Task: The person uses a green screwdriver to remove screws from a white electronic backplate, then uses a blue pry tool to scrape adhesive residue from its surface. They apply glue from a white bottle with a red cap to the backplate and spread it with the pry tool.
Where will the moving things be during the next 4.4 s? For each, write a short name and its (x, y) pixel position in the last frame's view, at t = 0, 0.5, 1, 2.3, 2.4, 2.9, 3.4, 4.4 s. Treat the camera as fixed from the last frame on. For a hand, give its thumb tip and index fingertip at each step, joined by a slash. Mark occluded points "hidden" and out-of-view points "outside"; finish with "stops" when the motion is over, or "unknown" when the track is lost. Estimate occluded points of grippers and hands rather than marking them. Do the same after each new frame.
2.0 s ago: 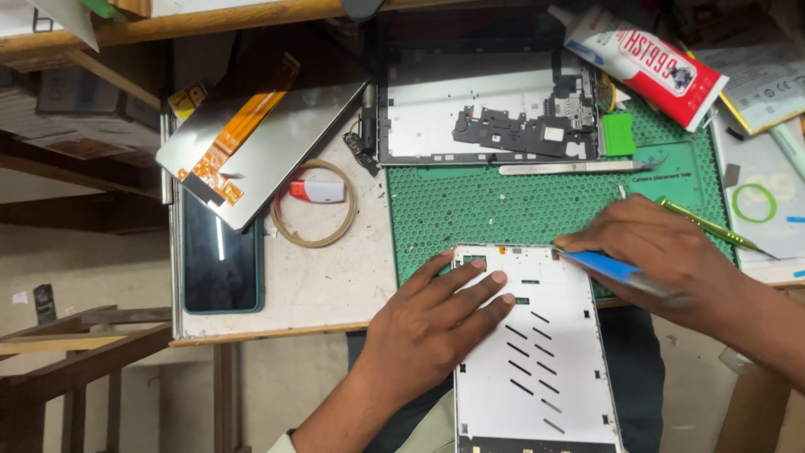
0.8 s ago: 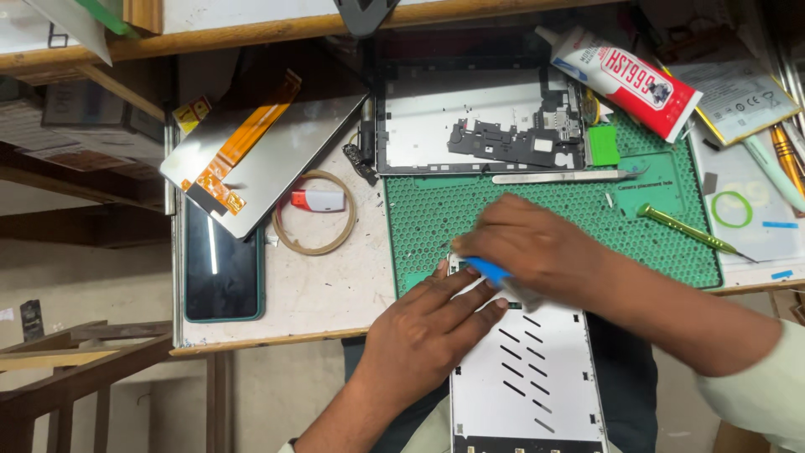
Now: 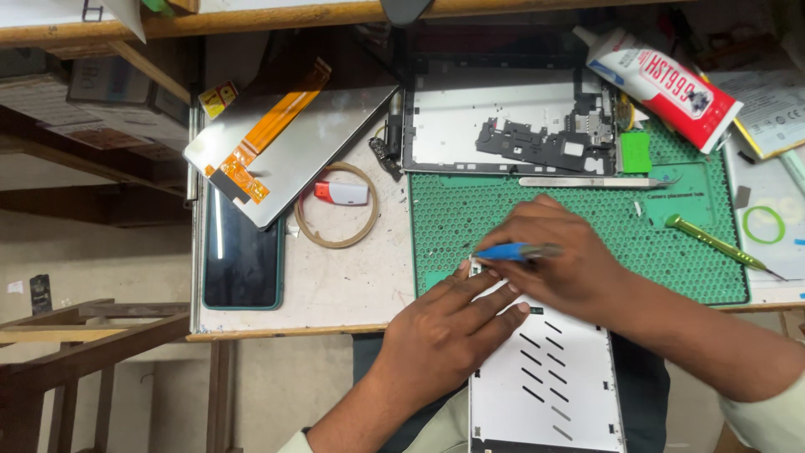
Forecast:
white tablet backplate: (545, 370) (544, 372) (546, 371) (546, 387) stops
blue pry tool: (506, 252) (521, 253) (555, 212) (575, 224) (618, 227) (605, 222) (576, 223) (607, 228)
right hand: (496, 273)/(491, 257) (501, 271)/(498, 254) (516, 255)/(533, 202) (555, 257)/(565, 236) (580, 259)/(599, 232) (570, 257)/(587, 229) (540, 253)/(557, 218) (581, 262)/(590, 242)

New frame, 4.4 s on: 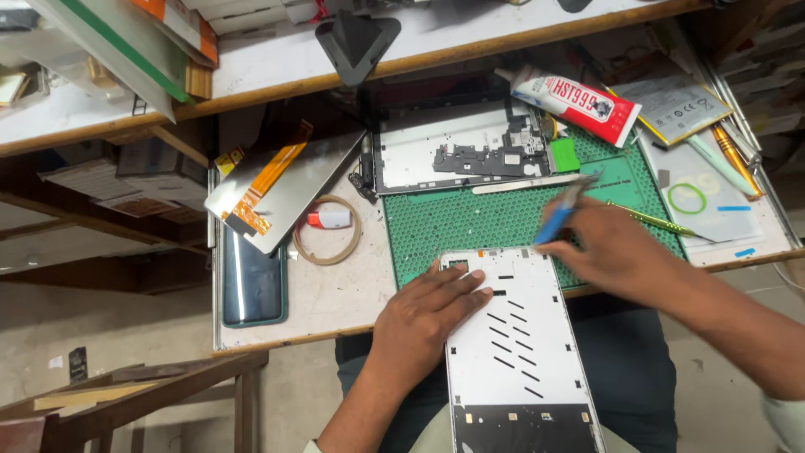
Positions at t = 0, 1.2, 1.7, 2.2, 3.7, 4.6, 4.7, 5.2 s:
white tablet backplate: (516, 357) (517, 359) (517, 345) (492, 267) (488, 260) (488, 260) (488, 260) (491, 275)
blue pry tool: (556, 221) (563, 222) (624, 218) (610, 198) (562, 255) (620, 302) (620, 303) (585, 274)
left hand: (468, 310)/(485, 292) (474, 312)/(489, 292) (465, 305)/(480, 282) (427, 273)/(435, 244) (521, 272)/(497, 286) (507, 287)/(490, 284) (518, 301)/(500, 294) (486, 396)/(465, 391)
right hand: (540, 254)/(545, 235) (548, 253)/(562, 227) (600, 250)/(597, 223) (574, 222)/(574, 207) (555, 259)/(530, 259) (572, 301)/(539, 284) (585, 310)/(558, 287) (542, 321)/(555, 253)

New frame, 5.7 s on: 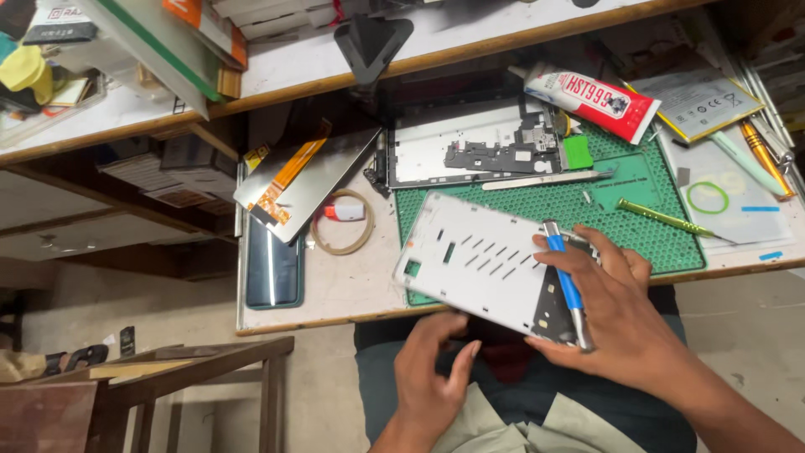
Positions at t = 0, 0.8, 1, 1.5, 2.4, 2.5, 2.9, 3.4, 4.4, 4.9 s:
white tablet backplate: (494, 266) (505, 302) (503, 300) (502, 306) (497, 289) (494, 289) (488, 292) stops
blue pry tool: (565, 274) (591, 298) (685, 269) (669, 270) (478, 242) (464, 244) (554, 255) (565, 249) (441, 242) (432, 246)
left hand: (472, 343)/(456, 324) (477, 317)/(479, 301) (468, 320)/(471, 302) (462, 323)/(471, 302) (460, 304)/(463, 289) (462, 302)/(463, 288) (462, 309)/(461, 296) (464, 310)/(466, 294) (459, 312)/(463, 296) (458, 311)/(460, 301)
right hand: (536, 348)/(541, 255) (598, 349)/(564, 287) (642, 278)/(625, 241) (640, 278)/(626, 251) (468, 249)/(457, 231) (460, 247)/(447, 232) (513, 261)/(505, 247) (526, 257)/(525, 239) (421, 249)/(417, 234) (409, 271)/(401, 259)

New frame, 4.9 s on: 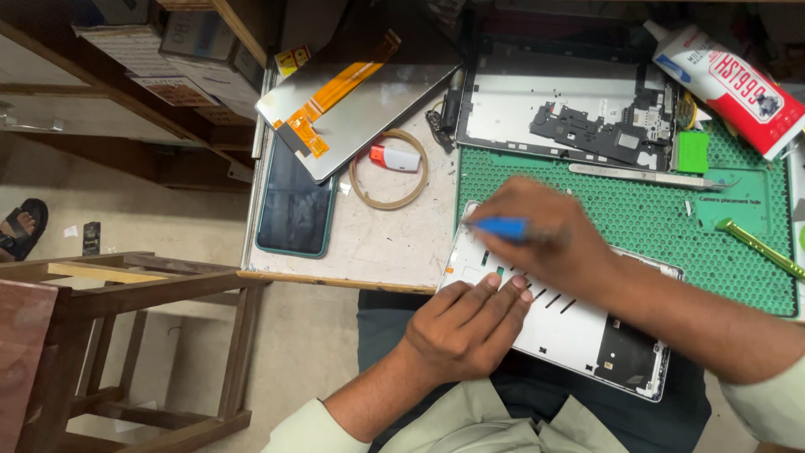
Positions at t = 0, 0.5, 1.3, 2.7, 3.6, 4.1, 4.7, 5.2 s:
white tablet backplate: (560, 299) (554, 299) (551, 295) (549, 293) (548, 292) (540, 289) (552, 295) (552, 291)
blue pry tool: (503, 228) (508, 202) (505, 189) (539, 201) (575, 196) (776, 256) (797, 336) (734, 388)
left hand: (514, 308)/(516, 296) (514, 304)/(519, 291) (513, 305)/(519, 292) (515, 303)/(520, 294) (510, 301)/(519, 291) (510, 300)/(524, 287) (591, 393)/(597, 333) outside
right hand: (468, 250)/(461, 234) (479, 222)/(476, 205) (487, 214)/(489, 192) (518, 230)/(522, 214) (543, 229)/(548, 212) (717, 272)/(718, 253) outside/(746, 359) (760, 434)/(695, 415)

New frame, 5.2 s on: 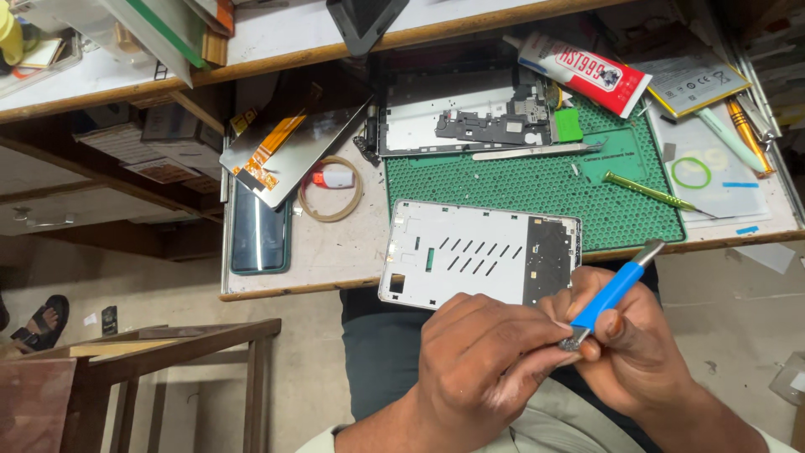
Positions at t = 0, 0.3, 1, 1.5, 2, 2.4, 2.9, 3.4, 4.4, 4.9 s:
white tablet backplate: (482, 258) (482, 258) (482, 258) (482, 258) (482, 258) (482, 258) (482, 258) (481, 258) (500, 304) (499, 299)
blue pry tool: (609, 294) (617, 303) (620, 329) (630, 330) (635, 336) (626, 358) (624, 389) (546, 321) (755, 224) (694, 162)
left hand: (576, 355)/(558, 333) (565, 372)/(555, 354) (559, 408)/(573, 411) (537, 355)/(535, 366) (547, 375)/(555, 353) (536, 380)/(542, 371) (547, 375)/(527, 366) (486, 347)/(478, 329) (469, 273)/(480, 254) (462, 269)/(475, 258)
right hand: (622, 321)/(596, 330) (607, 336)/(584, 333) (614, 368)/(598, 364) (617, 361)/(592, 343) (589, 357)/(592, 336) (613, 383)/(586, 378) (596, 414)/(582, 389) (543, 325)/(513, 296) (700, 220)/(696, 196) (682, 131)/(727, 114)

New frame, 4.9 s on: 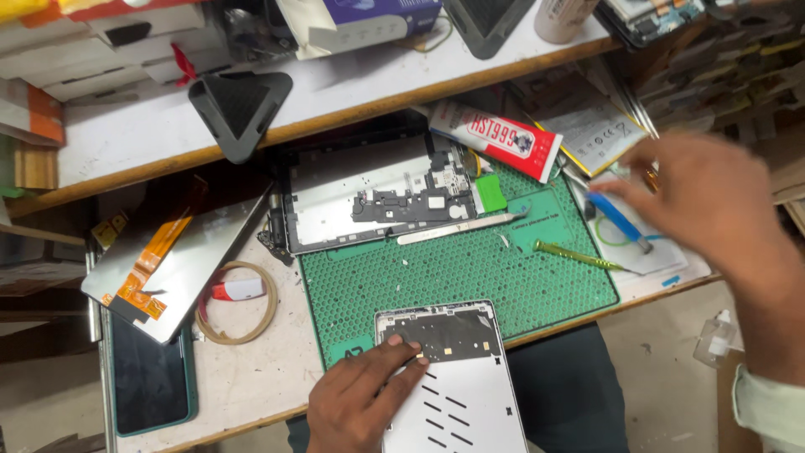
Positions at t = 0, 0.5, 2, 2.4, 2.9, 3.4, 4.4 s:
white tablet backplate: (450, 403) (449, 408) (444, 419) stops
white bottle with red cap: (563, 18) (564, 7) (475, 318) (471, 320) (474, 319) (504, 319) (508, 324)
right hand: (599, 189)/(635, 169) (567, 18)/outside (510, 344)/(495, 275) (508, 347)/(491, 278) (509, 350)/(495, 278) (536, 348)/(521, 278) (535, 349)/(522, 283)

